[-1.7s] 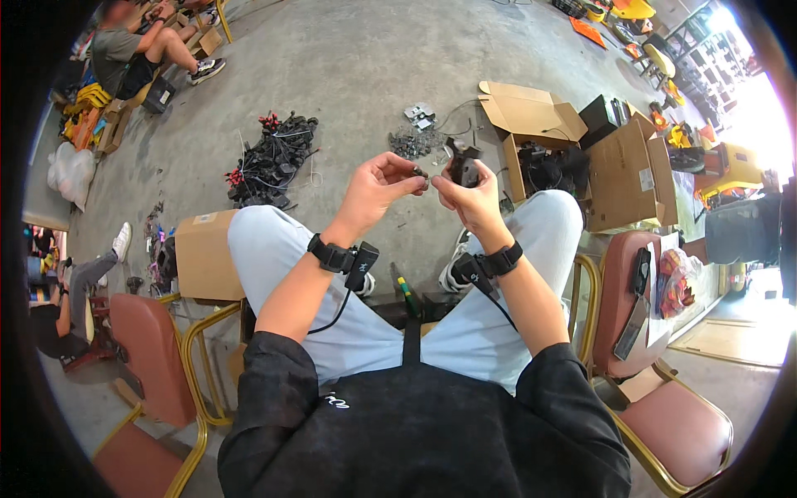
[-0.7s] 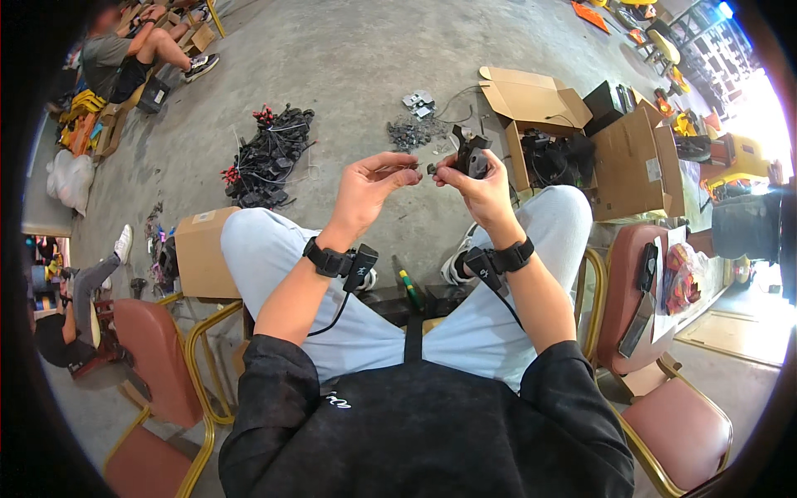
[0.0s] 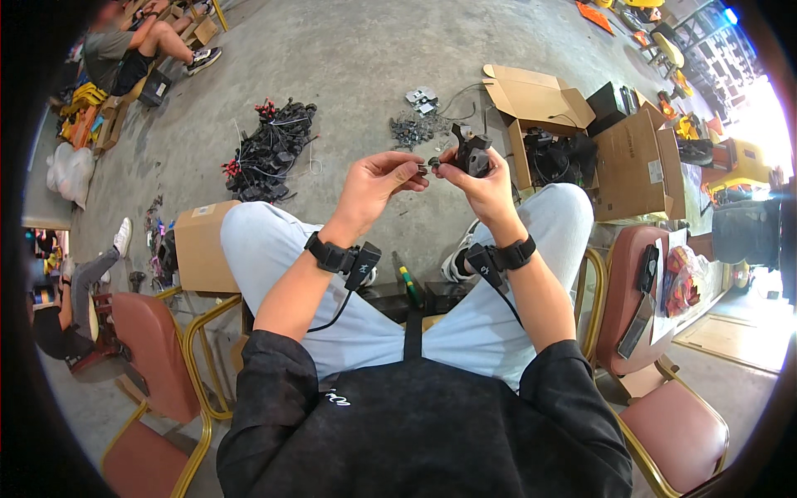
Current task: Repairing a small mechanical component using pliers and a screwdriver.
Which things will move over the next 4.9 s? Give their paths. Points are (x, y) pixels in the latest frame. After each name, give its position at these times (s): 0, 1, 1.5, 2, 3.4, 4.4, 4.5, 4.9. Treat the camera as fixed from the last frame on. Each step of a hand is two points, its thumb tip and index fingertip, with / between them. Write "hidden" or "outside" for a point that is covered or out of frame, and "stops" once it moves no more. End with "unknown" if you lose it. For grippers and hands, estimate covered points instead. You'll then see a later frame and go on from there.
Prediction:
black plastic lever housing with cable: (472, 154) (459, 161) (453, 165) (442, 174) (441, 171) (464, 159) (465, 158) (455, 163)
small black catch with spring: (433, 163) (426, 165) (422, 169) (417, 173) (414, 171) (420, 164) stops
right hand: (443, 171)/(450, 155) (437, 173)/(447, 156) (432, 178)/(446, 160) (430, 189)/(442, 165) (427, 180)/(442, 164) stops

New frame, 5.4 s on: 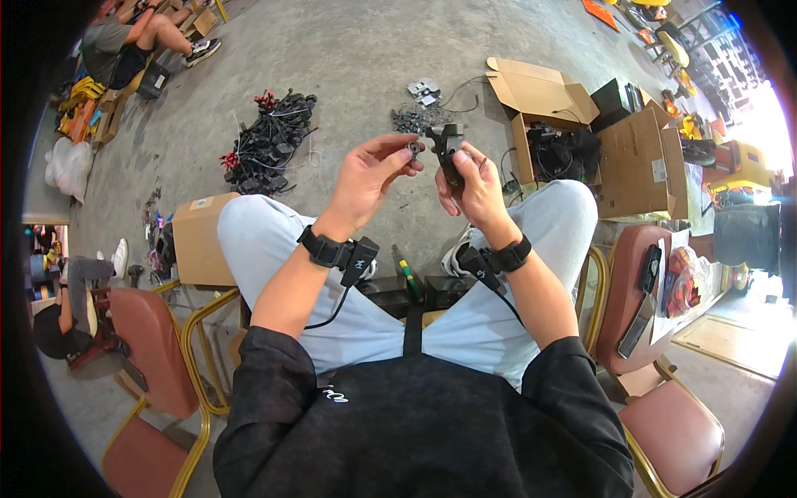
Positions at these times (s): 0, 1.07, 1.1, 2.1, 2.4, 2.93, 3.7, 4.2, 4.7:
black plastic lever housing with cable: (448, 152) (435, 164) (436, 164) (434, 164) (432, 164) (430, 163) (450, 156) (536, 147) (503, 195)
left hand: (405, 155)/(414, 139) (420, 168)/(415, 153) (420, 169)/(415, 153) (422, 172)/(419, 155) (421, 169)/(416, 150) (420, 168)/(408, 145) (404, 145)/(413, 136) (383, 194)/(378, 190) (406, 219)/(400, 211)
right hand: (455, 153)/(445, 160) (450, 151)/(428, 179) (451, 151)/(428, 179) (449, 152)/(428, 184) (446, 154)/(425, 174) (443, 156)/(422, 174) (462, 144)/(439, 172) (532, 158)/(523, 176) (487, 209)/(511, 191)

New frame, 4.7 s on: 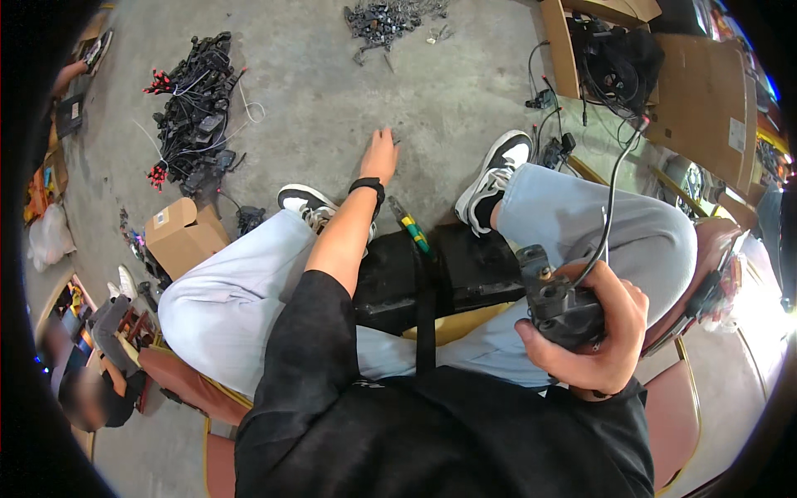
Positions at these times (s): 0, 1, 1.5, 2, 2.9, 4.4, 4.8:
black plastic lever housing with cable: (563, 306) (508, 379) (489, 371) (481, 354) (636, 259) (663, 289) (647, 244)
thin metal pin: (397, 141) (463, 442) (456, 403) hidden hidden hidden hidden
left hand: (400, 149)/(391, 138) (438, 450)/(449, 474) (438, 412)/(443, 429) (434, 382)/(461, 400) (555, 285)/(646, 239) (358, 134)/(352, 135) (357, 124)/(348, 122)
right hand: (528, 337)/(579, 301) (482, 390)/(529, 366) (471, 376)/(513, 364) (456, 380)/(487, 336) (641, 292)/(646, 234) (666, 339)/(686, 305) (660, 291)/(659, 245)

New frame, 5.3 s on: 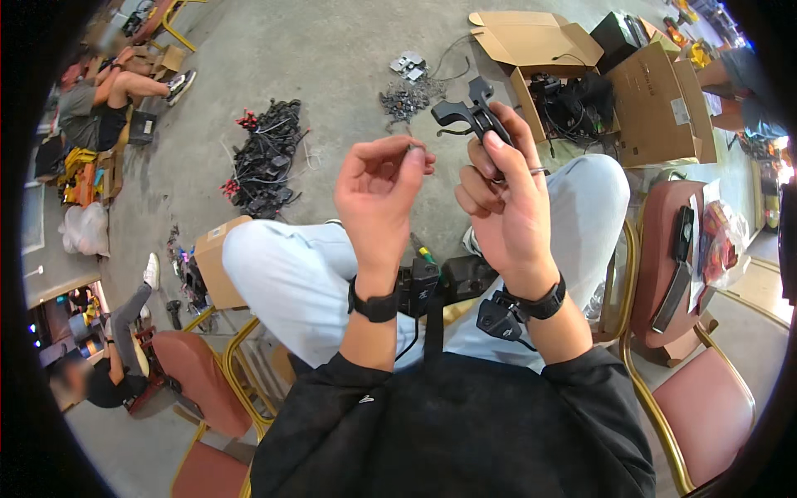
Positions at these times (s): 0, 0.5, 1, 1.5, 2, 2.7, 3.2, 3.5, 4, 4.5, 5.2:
black plastic lever housing with cable: (481, 121) (448, 272) (416, 284) (371, 274) (394, 281) (397, 275) (390, 276) (392, 269) stops
small black catch with spring: (412, 148) (410, 294) (390, 310) (353, 298) (365, 292) (379, 287) (377, 286) (377, 282) stops
left hand: (416, 151)/(404, 142) (415, 300)/(385, 300) (395, 315)/(366, 319) (364, 298)/(338, 305) (372, 300)/(343, 297) (382, 300)/(364, 292) (375, 296)/(359, 288) (377, 294)/(359, 282) (381, 294)/(356, 289) (358, 334)/(348, 339) (374, 291)/(362, 285)
right hand: (494, 142)/(488, 106) (446, 306)/(458, 256) (420, 316)/(430, 269) (389, 309)/(383, 252) (421, 317)/(415, 259) (421, 310)/(416, 257) (418, 309)/(411, 253) (420, 296)/(412, 241) (419, 289)/(409, 240) (415, 290)/(408, 242) (412, 296)/(407, 247)

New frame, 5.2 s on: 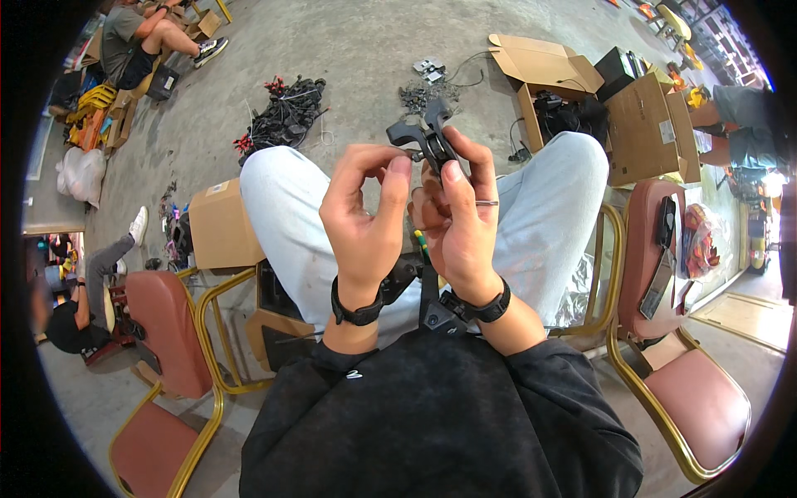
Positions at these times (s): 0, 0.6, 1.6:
black plastic lever housing with cable: (433, 143) (434, 142) (418, 133)
left hand: (409, 171)/(402, 158) (414, 166)/(410, 154) (412, 151)/(405, 132)
right hand: (447, 167)/(446, 133) (449, 164)/(446, 131) (433, 148)/(441, 125)

